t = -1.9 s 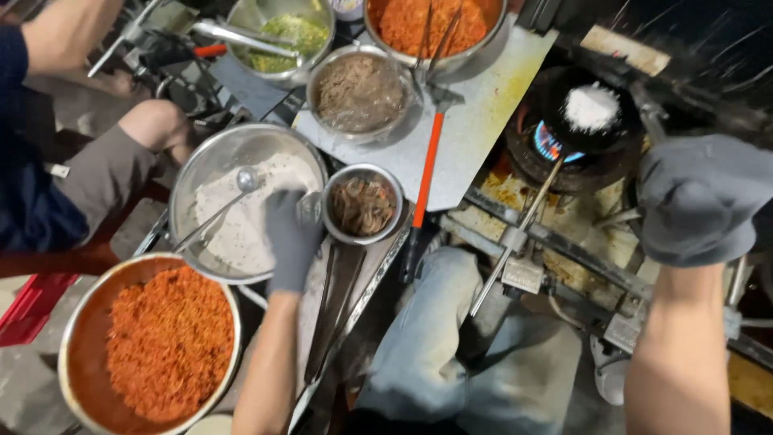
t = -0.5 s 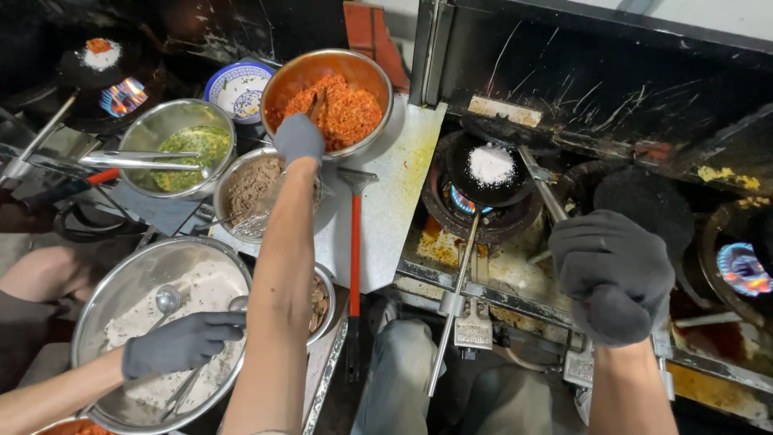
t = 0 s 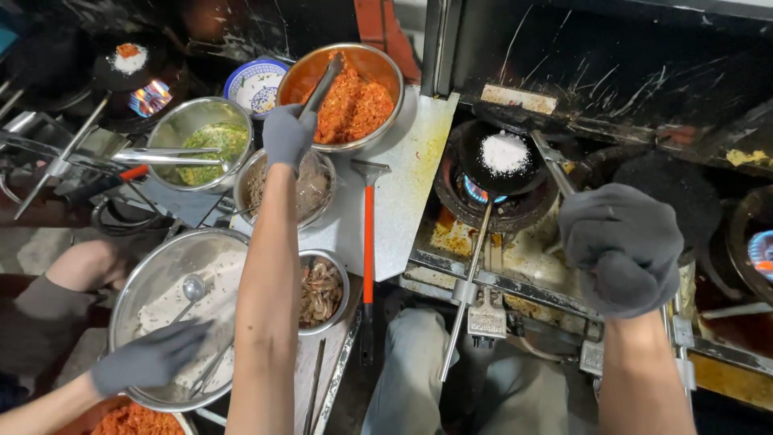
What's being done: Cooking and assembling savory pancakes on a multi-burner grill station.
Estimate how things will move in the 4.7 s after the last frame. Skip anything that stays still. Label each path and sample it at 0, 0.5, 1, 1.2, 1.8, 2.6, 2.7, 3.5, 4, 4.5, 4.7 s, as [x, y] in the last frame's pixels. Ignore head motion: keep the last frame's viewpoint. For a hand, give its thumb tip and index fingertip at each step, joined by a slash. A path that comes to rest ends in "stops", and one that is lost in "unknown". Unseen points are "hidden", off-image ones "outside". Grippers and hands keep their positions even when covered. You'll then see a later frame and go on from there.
long-handled black pancake press: [500, 170] [496, 158] [499, 153] [505, 151] [528, 146] [594, 134] [591, 134] [584, 140] [508, 154] [501, 161] [493, 158]
short metal tongs: [319, 92] [332, 115] [320, 96] [316, 96] [374, 113] [513, 150] [514, 148] [414, 136] [348, 128] stops
left hand: [311, 112]/[307, 112] [323, 131]/[318, 133] [309, 117]/[308, 119] [311, 119]/[305, 114] [345, 154]/[339, 138] [486, 189]/[479, 167] [485, 189]/[478, 166] [453, 183]/[440, 162] [375, 205]/[368, 201] [471, 311]/[484, 307] [461, 399]/[462, 370]
right hand: [603, 230]/[584, 266] [597, 228]/[605, 260] [611, 226]/[599, 252] [625, 220]/[601, 249] [632, 199]/[616, 218] [731, 173]/[667, 194] [727, 169]/[666, 193] [716, 188]/[651, 202] [460, 360]/[472, 355] [460, 283]/[490, 276] [455, 289]/[463, 296]

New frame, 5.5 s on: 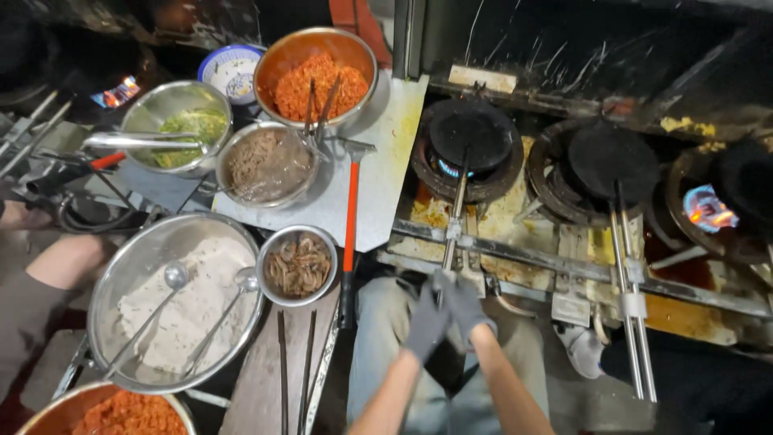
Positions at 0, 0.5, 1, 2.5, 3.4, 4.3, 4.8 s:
left hand: [451, 297]/[436, 282] [450, 310]/[446, 316] [458, 310]/[464, 310] [460, 318]/[451, 308] stops
right hand: [439, 273]/[442, 279] [431, 259]/[432, 271] [450, 256]/[443, 265] [446, 269]/[445, 283] stops

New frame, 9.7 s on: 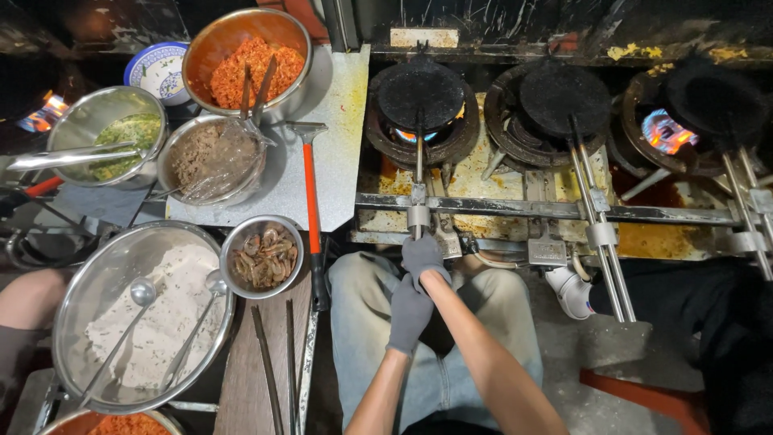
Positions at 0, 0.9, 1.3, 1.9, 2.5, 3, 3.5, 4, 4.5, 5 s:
orange-handled scraper: [312, 204] [312, 204] [312, 204] [312, 204] [312, 204] [312, 204] [312, 204] [313, 204] [396, 210] [388, 170]
left hand: [428, 282]/[422, 276] [430, 282]/[421, 276] [425, 270]/[420, 259] [428, 263]/[424, 267] [431, 272]/[429, 278] [435, 275]/[417, 262] [395, 296]/[387, 278] [332, 272]/[314, 258] [380, 278]/[375, 256] [369, 224]/[368, 210]
right hand: [408, 235]/[413, 242] [408, 236]/[412, 243] [403, 204]/[416, 227] [405, 202]/[405, 216] [409, 227]/[406, 239] [411, 219]/[416, 231] [398, 219]/[420, 218] [397, 308]/[415, 305] [413, 110]/[424, 135] [413, 31]/[420, 64]

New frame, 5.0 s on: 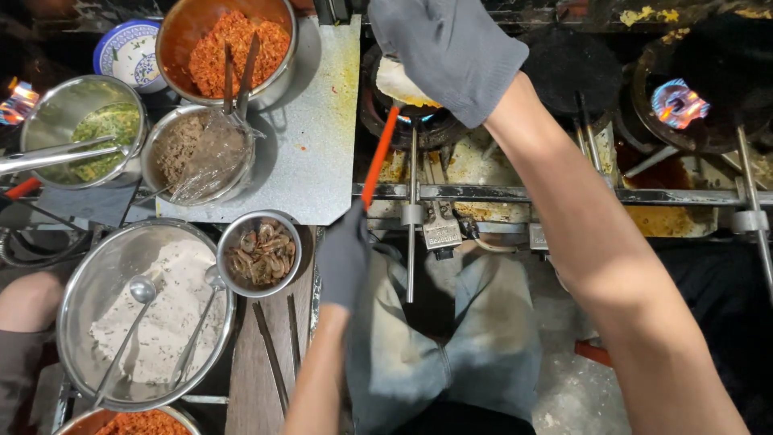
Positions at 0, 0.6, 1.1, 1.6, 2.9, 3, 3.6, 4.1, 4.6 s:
long-handled black pancake press: [413, 97] [420, 99] [410, 108] [413, 110] [391, 111] [371, 116] hidden hidden hidden
orange-handled scraper: [379, 160] [392, 143] [393, 129] [401, 129] [338, 271] [318, 312] outside outside outside
thin white and orange pancake: [402, 82] [406, 84] [400, 84] [396, 84] [354, 158] [324, 187] outside outside outside
left hand: [362, 218]/[360, 202] [372, 173]/[371, 174] [401, 158]/[387, 155] [395, 162]/[392, 165] [313, 341]/[331, 333] [290, 397]/[311, 383] outside outside outside
right hand: [396, 5]/[406, 43] [386, 10]/[410, 46] [375, 45]/[378, 43] [404, 52]/[398, 50] [413, 143]/[438, 158] [425, 204]/[433, 206] [315, 362]/[312, 353] outside [289, 371]/[275, 366]

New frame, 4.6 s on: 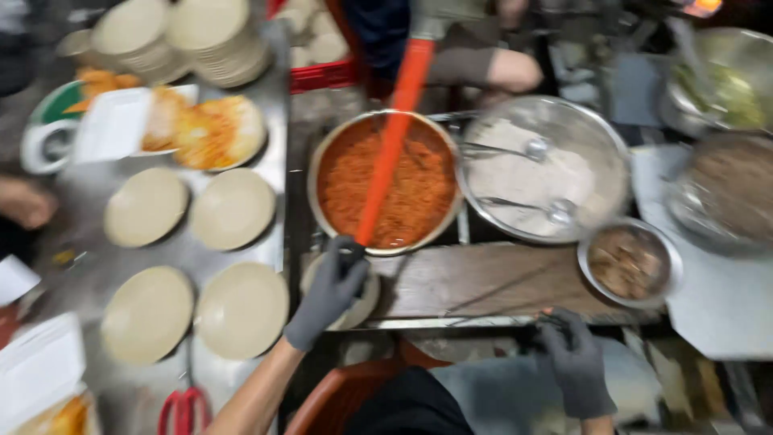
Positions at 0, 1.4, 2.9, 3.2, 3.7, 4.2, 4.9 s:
orange-handled scraper: [390, 151] [710, 320] stops
small metal ladle: [522, 207] [546, 196] [447, 195] [513, 209] outside outside outside
left hand: [365, 264]/[358, 246] [565, 201]/[571, 194] [439, 187]/[449, 191] [501, 184]/[514, 196] outside outside outside
right hand: [547, 327]/[546, 311] [681, 419]/[679, 416] outside outside unknown

